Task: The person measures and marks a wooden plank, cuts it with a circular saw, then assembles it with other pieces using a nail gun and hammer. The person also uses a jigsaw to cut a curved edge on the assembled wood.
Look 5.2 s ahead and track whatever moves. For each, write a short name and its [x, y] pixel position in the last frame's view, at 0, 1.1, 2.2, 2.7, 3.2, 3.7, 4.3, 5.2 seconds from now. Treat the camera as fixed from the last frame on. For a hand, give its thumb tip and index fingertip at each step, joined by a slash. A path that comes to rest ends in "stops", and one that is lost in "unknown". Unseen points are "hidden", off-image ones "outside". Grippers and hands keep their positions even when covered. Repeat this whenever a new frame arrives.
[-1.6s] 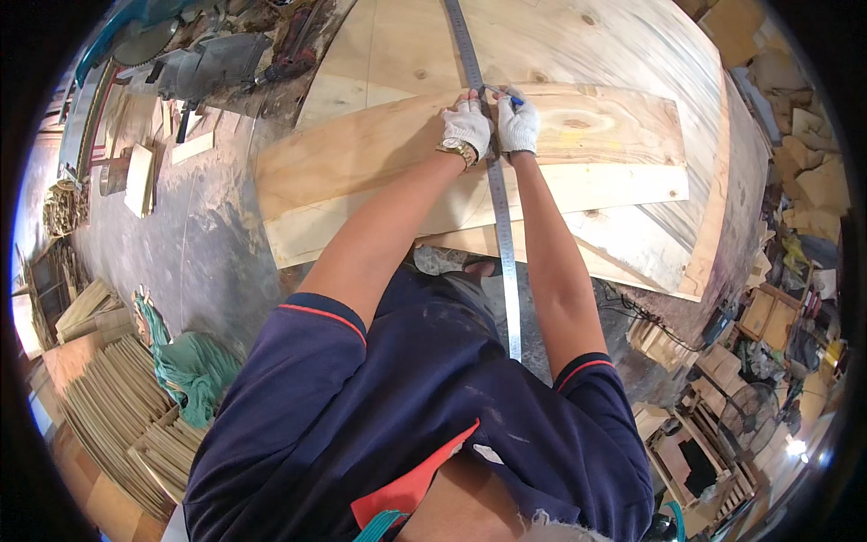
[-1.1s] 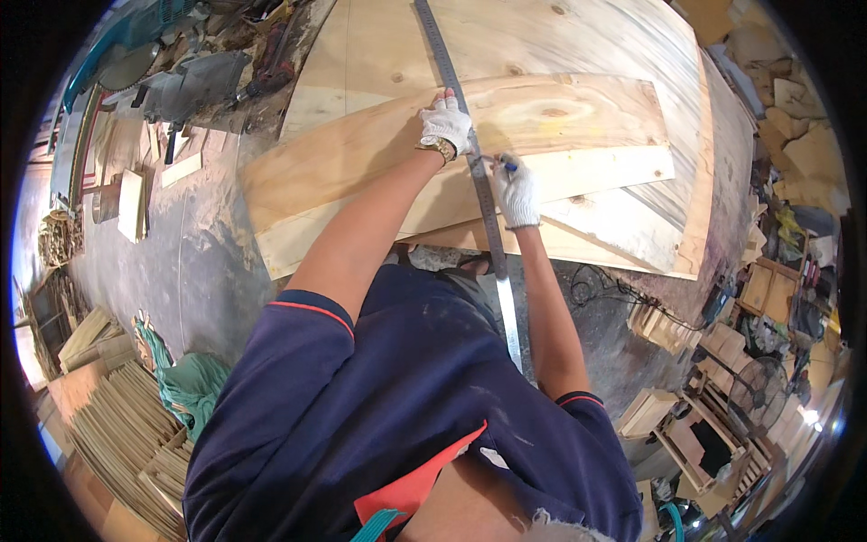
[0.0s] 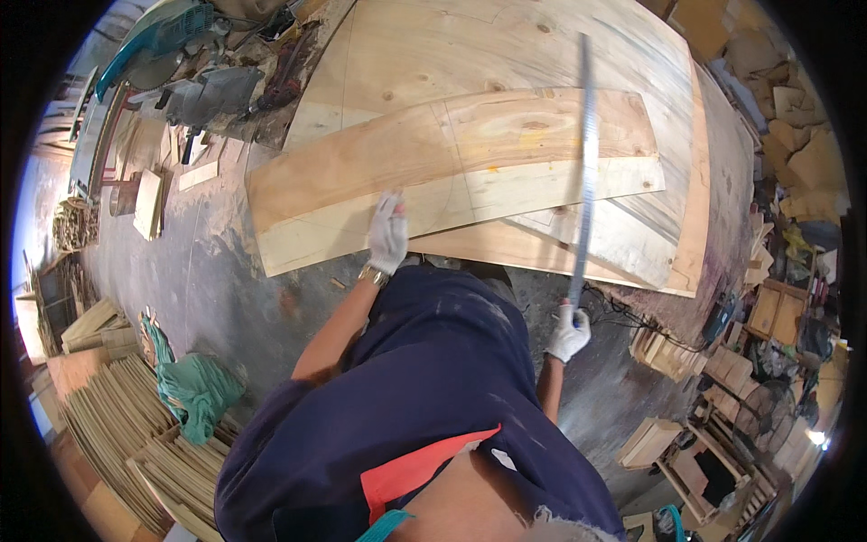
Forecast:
long two-tone plywood plank: [447, 169] [447, 169] [447, 169] [447, 169] [447, 169] [427, 170] [321, 212] [231, 178]
long steel ruler: [589, 169] [689, 201] [689, 201] [689, 201] [689, 201] [689, 201] [689, 201] hidden
blue and grey marker pen: [576, 318] [497, 230] [492, 231] hidden hidden hidden hidden hidden
left hand: [402, 209]/[402, 204] [435, 260]/[441, 261] [411, 266]/[409, 249] [392, 277]/[396, 261] [374, 261]/[385, 261] [311, 245]/[325, 241] [220, 294]/[230, 283] [141, 236]/[157, 225]
right hand: [565, 300]/[566, 309] [518, 217]/[500, 223] [524, 220]/[513, 224] unknown

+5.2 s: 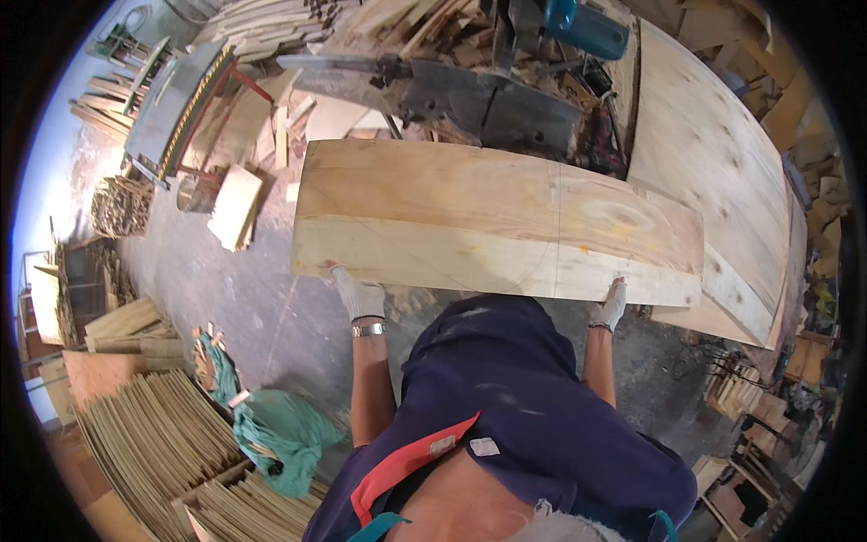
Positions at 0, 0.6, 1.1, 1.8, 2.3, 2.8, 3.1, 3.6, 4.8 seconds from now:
long two-tone plywood plank: [499, 221] [474, 149] [460, 141] [464, 136] [453, 133] [457, 134] [462, 135] [481, 152] [467, 181]
teal and grey circular miter saw: [555, 24] [555, 24] [555, 24] [555, 24] [555, 24] [541, 11] stops
left hand: [324, 259]/[341, 248] [315, 149]/[327, 148] [404, 182]/[412, 148] [404, 169]/[421, 139] [404, 169]/[422, 140] [406, 168]/[424, 140] [395, 167]/[410, 144] [361, 175]/[377, 158] [342, 174]/[361, 160]
right hand: [622, 277]/[615, 269] [547, 211]/[550, 206] [558, 216]/[556, 212] [581, 224]/[576, 220] [644, 123]/[646, 118] outside/[603, 3] [662, 175]/[672, 192] [599, 242]/[596, 239] [588, 214]/[597, 228]

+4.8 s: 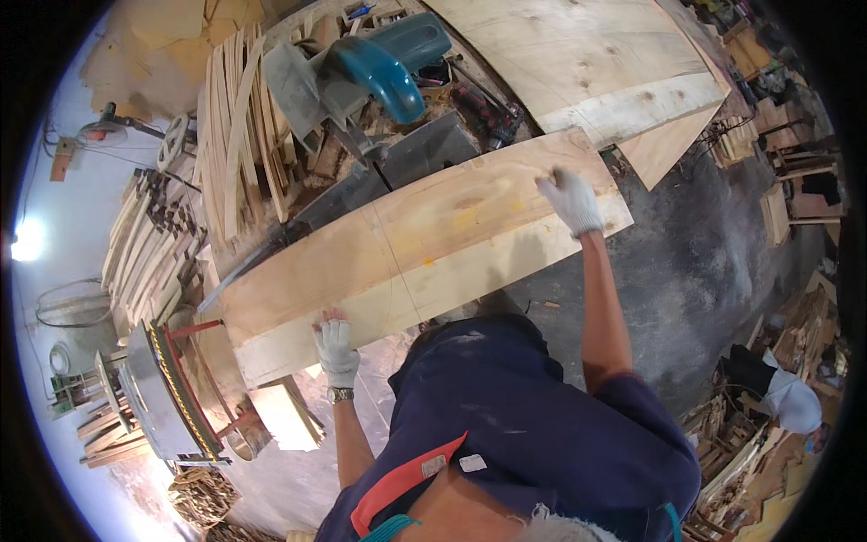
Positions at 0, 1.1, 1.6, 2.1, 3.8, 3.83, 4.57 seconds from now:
long two-tone plywood plank: [427, 247] [431, 274] [433, 292] [439, 287] [507, 204] [507, 198] [509, 178]
red and black cordless drill: [485, 112] [488, 56] [381, 43] [383, 47] hidden hidden hidden
left hand: [344, 342]/[344, 319] [337, 362]/[337, 331] [345, 367]/[343, 341] [344, 364]/[342, 337] [426, 303]/[402, 283] [413, 301]/[389, 284] [307, 276]/[312, 269]
right hand: [538, 181]/[552, 180] [474, 54]/[474, 32] [391, 58]/[389, 37] [436, 41]/[432, 34] [631, 142]/[618, 144] [635, 136]/[621, 138] [553, 62]/[544, 51]

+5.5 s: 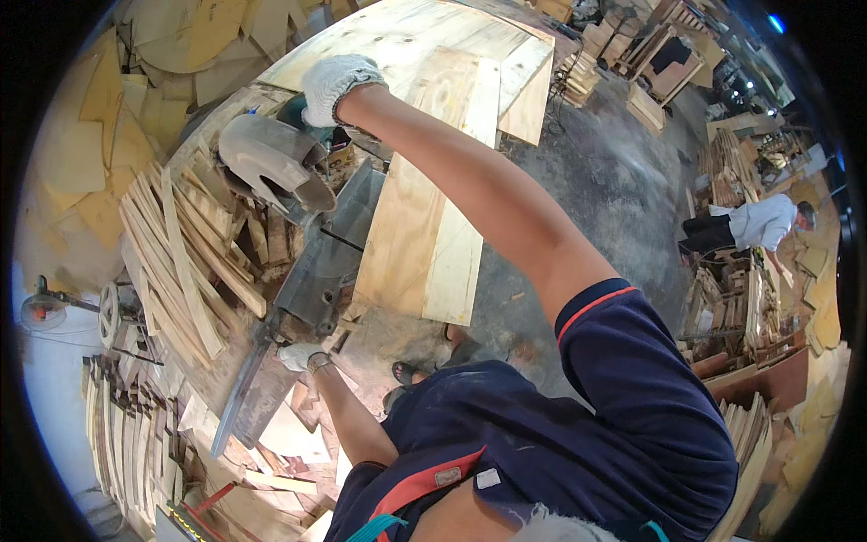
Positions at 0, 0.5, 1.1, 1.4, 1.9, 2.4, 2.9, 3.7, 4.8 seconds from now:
teal and grey circular miter saw: [282, 156] [291, 145] [296, 143] [292, 144] [280, 138] [287, 136] [288, 136] [287, 133] [292, 153]
black metal fence stop block: [280, 329] [281, 330] [280, 325] [274, 327] [268, 334] [254, 373] [236, 408] [231, 425] [231, 425]
left hand: [284, 345]/[287, 348] [308, 351]/[301, 351] [292, 339]/[304, 336] [277, 347]/[258, 350] [270, 344]/[255, 333] [258, 385]/[241, 374] [231, 412]/[209, 403] [209, 344]/[200, 358] [413, 290]/[432, 301]
right hand: [315, 108]/[323, 96] [319, 104]/[341, 85] [321, 78]/[342, 49] [338, 82]/[358, 54] [316, 69]/[335, 42] [319, 63]/[337, 35] [335, 60]/[347, 36] [338, 60]/[352, 38] [326, 98]/[340, 81]

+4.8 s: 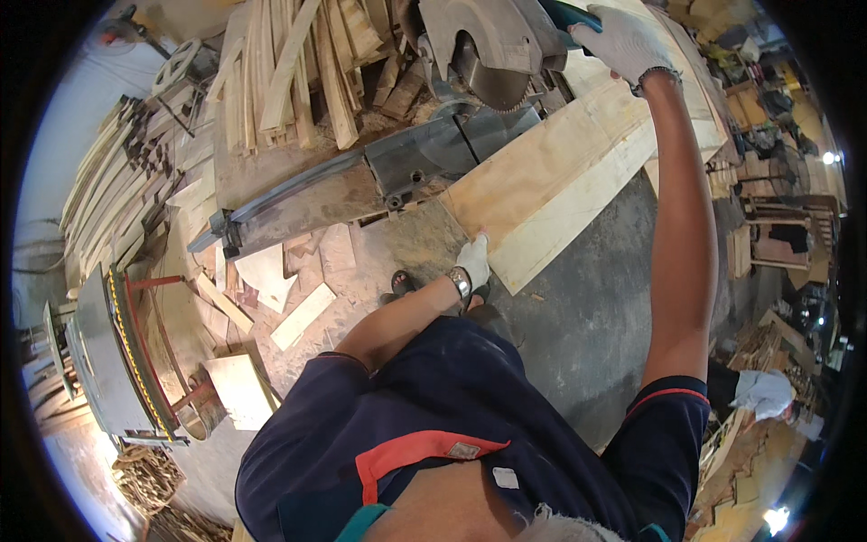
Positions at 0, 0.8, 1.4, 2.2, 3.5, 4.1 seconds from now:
long two-tone plywood plank: [569, 173] [474, 186] [470, 184] [465, 186] [441, 199] [445, 197]
teal and grey circular miter saw: [499, 38] [503, 30] [503, 30] [503, 30] [503, 89] [505, 91]
left hand: [484, 229]/[488, 249] [288, 246]/[285, 261] [424, 252]/[419, 217] [416, 249]/[412, 214] [423, 234]/[421, 200] [425, 237]/[422, 202]
right hand: [578, 28]/[594, 26] [570, 182]/[558, 181] [559, 182]/[548, 179] [582, 174]/[582, 180] [537, 146]/[546, 141] [538, 149]/[547, 141]

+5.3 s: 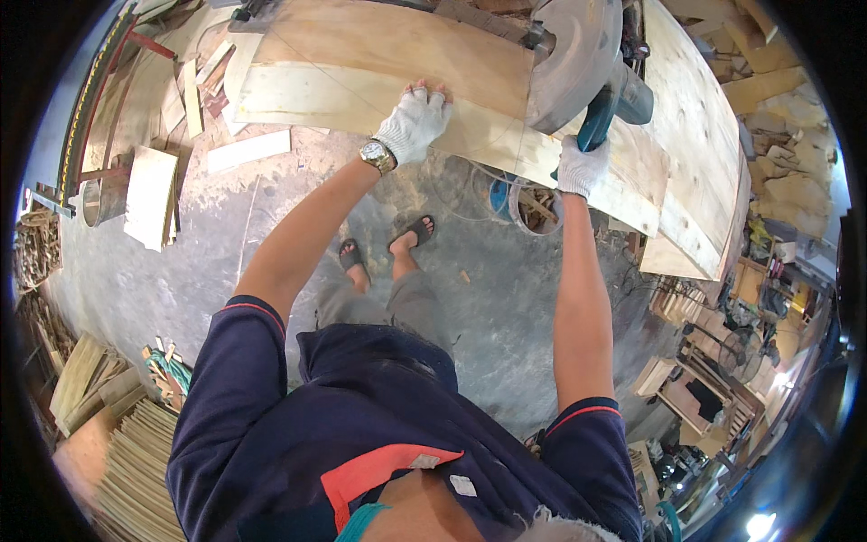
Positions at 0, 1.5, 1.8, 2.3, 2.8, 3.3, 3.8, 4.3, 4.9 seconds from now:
long two-tone plywood plank: [467, 98] [491, 93] [486, 100] [505, 103] [476, 226] [451, 202] [474, 108] [481, 102] [484, 101]
teal and grey circular miter saw: [585, 70] [684, 65] [742, 96] stops
left hand: [418, 131]/[447, 94] [419, 113]/[441, 88] [398, 124]/[424, 90] [405, 121]/[416, 97] [383, 143]/[373, 88] [261, 204]/[282, 189] [298, 115]/[327, 92] [305, 100]/[336, 85] [418, 137]/[437, 100]
right hand: [568, 137]/[584, 138] [655, 56]/[655, 64] [707, 92]/[693, 89] [575, 178]/[584, 161] [572, 227]/[586, 224] [538, 173]/[549, 181] [625, 171]/[628, 176] [565, 178]/[560, 172] [570, 176]/[560, 175]

